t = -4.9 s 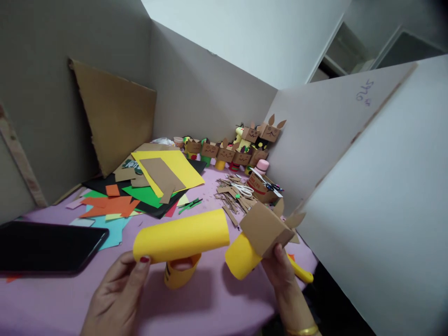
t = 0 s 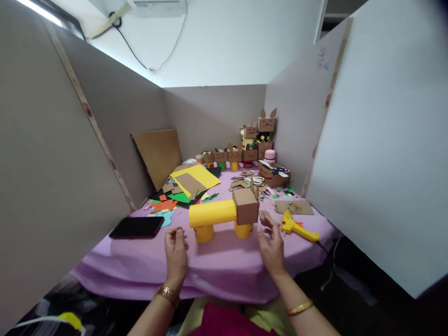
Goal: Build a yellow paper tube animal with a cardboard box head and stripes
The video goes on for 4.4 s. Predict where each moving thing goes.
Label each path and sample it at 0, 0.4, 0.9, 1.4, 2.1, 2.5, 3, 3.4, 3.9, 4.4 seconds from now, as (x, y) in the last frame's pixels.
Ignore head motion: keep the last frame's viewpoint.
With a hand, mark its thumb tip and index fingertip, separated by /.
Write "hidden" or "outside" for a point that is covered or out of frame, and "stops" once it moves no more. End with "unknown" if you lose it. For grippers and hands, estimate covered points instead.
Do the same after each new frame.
long yellow paper tube: (212, 213) (212, 213) hidden hidden (211, 214) (216, 218) (194, 211) (184, 212) (176, 212) (176, 215)
cardboard box head with yellow tube leg: (245, 209) (245, 209) (245, 209) (245, 209) (245, 209) (259, 213) (277, 226) (279, 231) (270, 238) (271, 244)
left hand: (179, 229)/(181, 228) (207, 236)/(185, 215) unknown
right hand: (259, 228)/(263, 217) (258, 229)/(261, 219) (257, 229)/(261, 218) (257, 229)/(261, 218) (246, 214)/(250, 197) (263, 221)/(262, 205) (298, 226)/(282, 219) (303, 230)/(282, 223) (293, 230)/(271, 226) (292, 237)/(277, 234)

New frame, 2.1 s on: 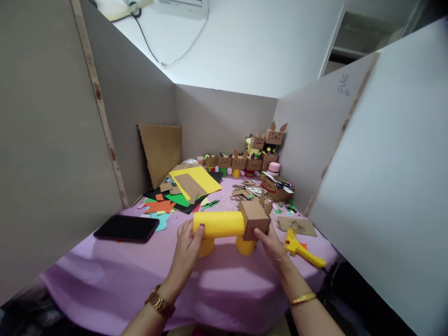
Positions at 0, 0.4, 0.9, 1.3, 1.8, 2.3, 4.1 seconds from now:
long yellow paper tube: (218, 224) (230, 231) (210, 222) (194, 219) (180, 216) (179, 220) (179, 220)
cardboard box head with yellow tube leg: (253, 222) (271, 230) (290, 246) (290, 252) (280, 259) (279, 265) (250, 264)
yellow hot glue gun: (302, 250) (302, 250) (302, 250) (302, 250) (302, 250) (302, 250) (298, 241)
left hand: (202, 225)/(204, 221) (216, 245)/(213, 226) (192, 241)/(194, 222) unknown
right hand: (255, 228)/(258, 210) (277, 239)/(273, 220) (314, 250)/(295, 239) (318, 255)/(294, 243) (307, 253)/(282, 246) (304, 260)/(286, 254) (303, 250)/(300, 231)

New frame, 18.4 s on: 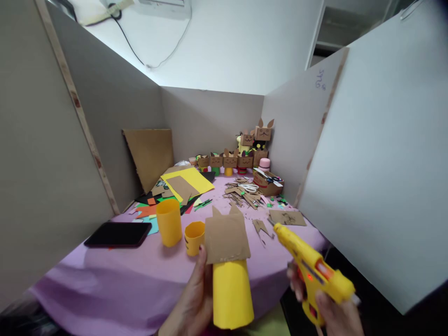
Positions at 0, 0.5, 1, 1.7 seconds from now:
cardboard box head with yellow tube leg: (228, 250) (227, 251) (233, 261) (259, 262)
yellow hot glue gun: hidden (287, 225) (290, 246) (290, 246)
left hand: (208, 244)/(228, 245) (209, 247)/(229, 249) (215, 251)/(241, 259) (176, 244)/(180, 246)

